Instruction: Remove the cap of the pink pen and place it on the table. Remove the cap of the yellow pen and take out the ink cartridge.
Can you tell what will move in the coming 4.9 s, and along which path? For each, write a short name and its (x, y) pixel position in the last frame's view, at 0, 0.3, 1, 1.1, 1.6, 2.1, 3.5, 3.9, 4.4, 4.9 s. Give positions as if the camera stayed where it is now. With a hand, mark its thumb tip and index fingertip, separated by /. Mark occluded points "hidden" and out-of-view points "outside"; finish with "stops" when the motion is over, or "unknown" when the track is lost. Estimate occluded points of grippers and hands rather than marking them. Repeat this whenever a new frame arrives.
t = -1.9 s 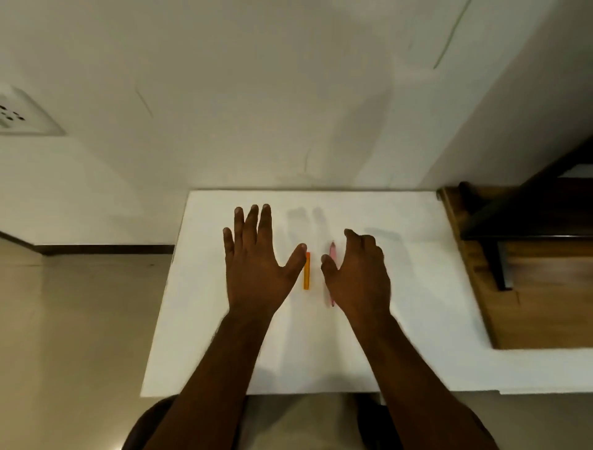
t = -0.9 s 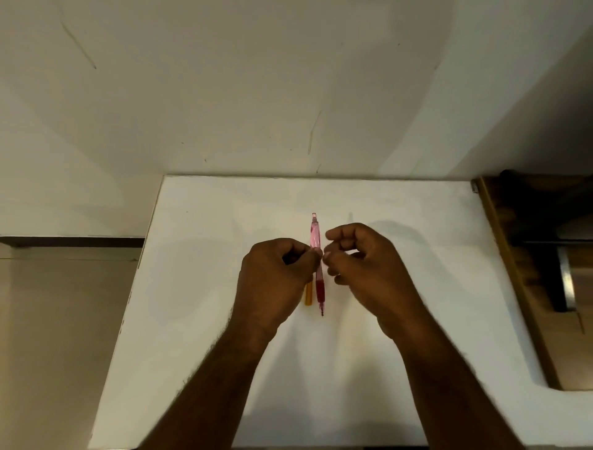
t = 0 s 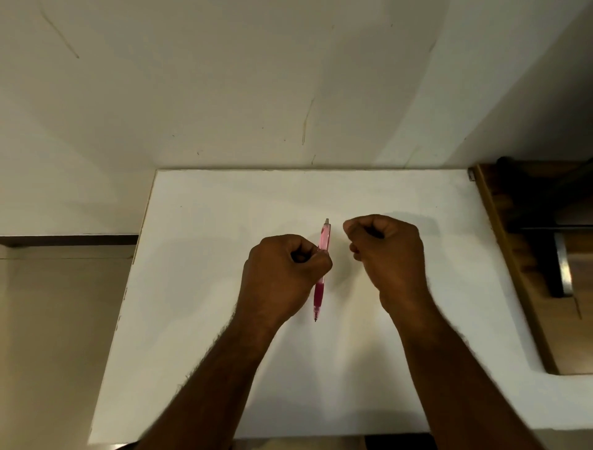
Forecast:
pink mechanical pencil: (322, 269) (322, 271) (318, 270) (321, 272) (325, 286) stops
small grey eraser plug: (327, 221) (327, 222) (323, 220) (325, 221) hidden hidden hidden hidden (354, 244) (354, 244)
yellow lead refill tube: (305, 286) (305, 286) (305, 286) (305, 286) hidden hidden (310, 259) (308, 258) (283, 244) (289, 250)
small orange cap: hidden hidden hidden hidden hidden hidden (320, 248) (328, 241) (291, 279) (291, 281)
left hand: (323, 254)/(322, 264) (323, 251)/(320, 267) (319, 247)/(319, 263) (323, 248)/(322, 263) (332, 262)/(324, 278) (325, 263)/(317, 279) (316, 262)/(300, 264) (315, 264)/(304, 259) (287, 250)/(280, 248) (300, 255)/(292, 249)
right hand: (350, 222)/(346, 223) (344, 240)/(347, 244) (334, 214)/(330, 223) (332, 216)/(324, 225) (348, 215)/(342, 218) (360, 234)/(367, 245) (331, 232)/(337, 236) (331, 233)/(336, 231) (292, 272)/(296, 269) (311, 244)/(305, 235)

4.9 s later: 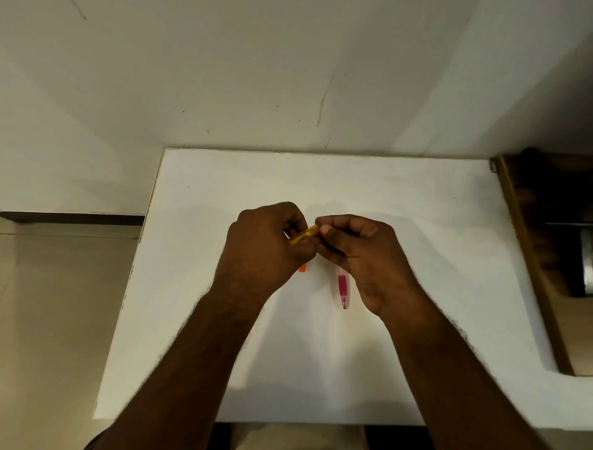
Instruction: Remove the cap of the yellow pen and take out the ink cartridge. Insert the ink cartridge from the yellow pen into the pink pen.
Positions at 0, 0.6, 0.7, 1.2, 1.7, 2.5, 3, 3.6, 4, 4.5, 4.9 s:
pink mechanical pencil: (342, 273) (342, 273) (342, 273) (342, 273) (342, 273) (342, 273) (342, 273) (342, 273) (342, 273) (346, 267) (351, 229)
thin dark pencil lead: hidden hidden hidden (326, 220) (327, 218) (328, 214) (346, 203) (336, 212) (330, 218) (383, 195) (385, 187)
left hand: (313, 241)/(304, 235) (314, 233)/(311, 225) (313, 232)/(310, 224) (305, 238)/(308, 226) (308, 234)/(311, 222) (312, 226)/(310, 219) (298, 241)/(302, 232) (328, 223)/(321, 217) (325, 221)/(325, 224) (362, 259)/(329, 266) (346, 234)/(333, 239)
right hand: (324, 230)/(318, 221) (323, 235)/(316, 223) (322, 235)/(316, 222) (337, 216)/(326, 210) (337, 217)/(339, 206) (338, 206)/(349, 193) (370, 193)/(388, 181) (354, 199)/(375, 185) (336, 210)/(332, 215) (385, 189)/(380, 196) (396, 177)/(385, 184)

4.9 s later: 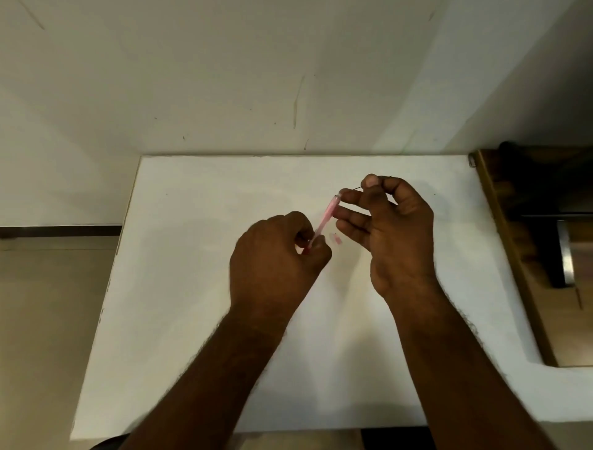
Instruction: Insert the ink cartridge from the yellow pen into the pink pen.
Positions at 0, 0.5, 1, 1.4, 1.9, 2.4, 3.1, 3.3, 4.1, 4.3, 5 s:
pink mechanical pencil: (317, 232) (312, 222) (308, 222) (302, 218) (276, 208) (279, 211) (299, 226) (297, 226) (295, 226) (294, 227) (264, 209)
small grey eraser plug: hidden hidden hidden hidden hidden hidden (335, 199) (333, 198) (332, 204) (331, 205) (292, 176)
left hand: (324, 237)/(311, 242) (309, 229)/(310, 225) (306, 227)/(307, 222) (301, 221)/(303, 215) (277, 209)/(280, 203) (279, 212)/(282, 209) (297, 228)/(301, 227) (294, 227)/(301, 227) (292, 228)/(297, 224) (291, 227)/(296, 223) (263, 210)/(266, 206)
right hand: (370, 177)/(361, 184) (378, 171)/(367, 179) (369, 172)/(361, 180) (350, 184)/(340, 186) (338, 223)/(340, 211) (357, 230)/(356, 231) (346, 200)/(341, 193) (343, 201)/(340, 194) (342, 208)/(338, 203) (342, 209)/(338, 204) (324, 217)/(319, 204)

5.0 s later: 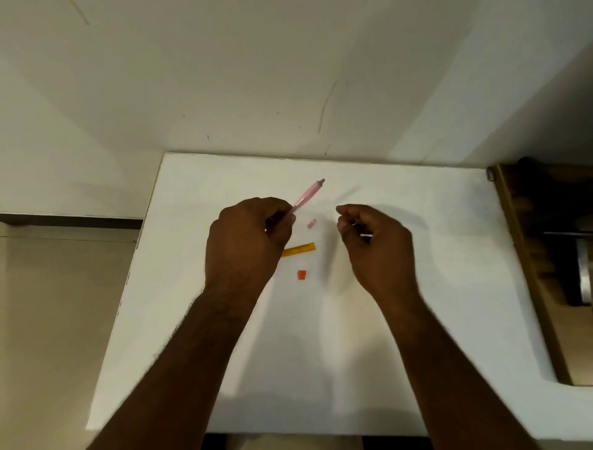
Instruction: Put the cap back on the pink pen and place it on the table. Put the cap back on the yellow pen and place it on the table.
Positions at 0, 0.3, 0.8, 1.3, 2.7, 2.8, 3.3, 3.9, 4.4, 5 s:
pink mechanical pencil: (290, 212) (267, 213) (295, 214) (341, 209) (352, 223) (357, 235) (353, 248) (352, 241) stops
small translucent pink cap: (311, 224) (326, 211) (348, 193) (369, 195) (364, 181) (358, 193) (343, 212) (343, 213) hidden hidden
small grey eraser plug: (322, 181) (317, 180) (333, 190) (355, 200) hidden hidden hidden hidden hidden hidden
yellow lead refill tube: (296, 250) (296, 250) (296, 250) (296, 250) (296, 250) (296, 250) (296, 250) (296, 250) (301, 245) (309, 229)
small orange cap: (301, 275) (301, 275) (301, 275) (301, 275) (301, 275) (301, 275) (301, 275) hidden hidden (330, 216)
left hand: (288, 212)/(291, 208) (284, 212)/(286, 210) (297, 220)/(300, 219) (314, 228)/(319, 224) (321, 219)/(329, 225) (299, 214)/(305, 212) (282, 227)/(284, 217) (291, 233)/(288, 225) (300, 249)/(300, 244) (315, 234)/(314, 227)
right hand: (345, 223)/(340, 209) (317, 219)/(311, 211) (356, 202)/(356, 191) (369, 202)/(370, 192) (346, 205)/(360, 190) (342, 216)/(357, 206) (334, 230)/(353, 223) (296, 259)/(303, 259) (339, 222)/(343, 213) (336, 215)/(339, 206)

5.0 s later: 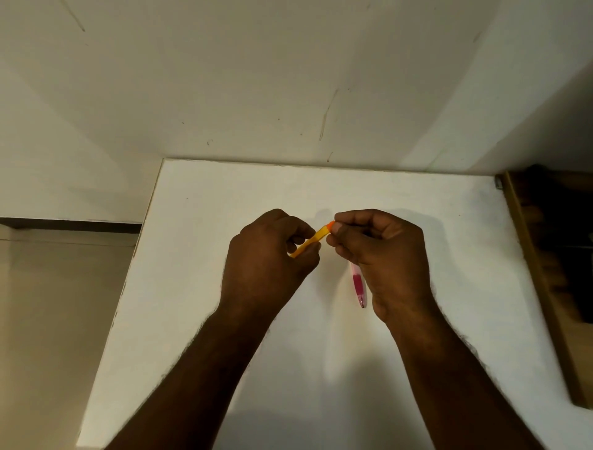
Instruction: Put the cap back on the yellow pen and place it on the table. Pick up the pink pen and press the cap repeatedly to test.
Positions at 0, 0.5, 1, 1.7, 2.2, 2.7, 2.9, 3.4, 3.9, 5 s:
pink mechanical pencil: (356, 269) (356, 269) (354, 263) (381, 211) (377, 214) (375, 214) (379, 213) (381, 212) (377, 215) (374, 215)
small translucent pink cap: hidden hidden (348, 221) (412, 178) (413, 178) (414, 179) (414, 179) (413, 178) hidden (404, 180)
yellow lead refill tube: (309, 242) (306, 252) (302, 262) (301, 270) stops
small orange cap: (331, 226) (321, 240) (303, 245) stops
left hand: (316, 245)/(315, 238) (311, 254)/(309, 247) (311, 259)/(296, 256) (308, 244)/(293, 241) (312, 244)/(299, 240) (322, 231)/(309, 218) (312, 221)/(305, 209) (292, 225)/(299, 199) (293, 226)/(301, 205) (292, 229)/(305, 212)
right hand: (337, 225)/(340, 216) (329, 237)/(323, 230) (342, 244)/(357, 230) (413, 174)/(381, 209) (404, 176)/(377, 210) (404, 178)/(376, 212) (412, 175)/(378, 210) (411, 175)/(377, 208) (405, 175)/(372, 210) (402, 176)/(365, 209)

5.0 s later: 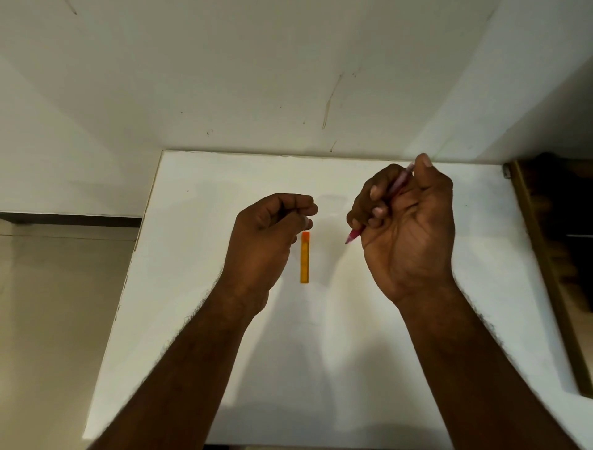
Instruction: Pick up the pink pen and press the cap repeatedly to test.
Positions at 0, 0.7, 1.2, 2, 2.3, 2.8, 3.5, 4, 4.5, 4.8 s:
pink mechanical pencil: (381, 203) (379, 203) (376, 197) (380, 202) (378, 200) (375, 204) (393, 211) (390, 208) (387, 205) (388, 199)
small translucent pink cap: (411, 167) (408, 163) (406, 160) hidden hidden hidden (444, 184) (440, 177) (432, 167) (433, 160)
right hand: (410, 163)/(372, 198) (407, 166)/(373, 199) (407, 158)/(369, 179) (413, 162)/(382, 186) (407, 162)/(378, 185) (401, 166)/(374, 195) (440, 176)/(416, 204) (435, 173)/(410, 198) (432, 172)/(402, 185) (429, 167)/(391, 173)

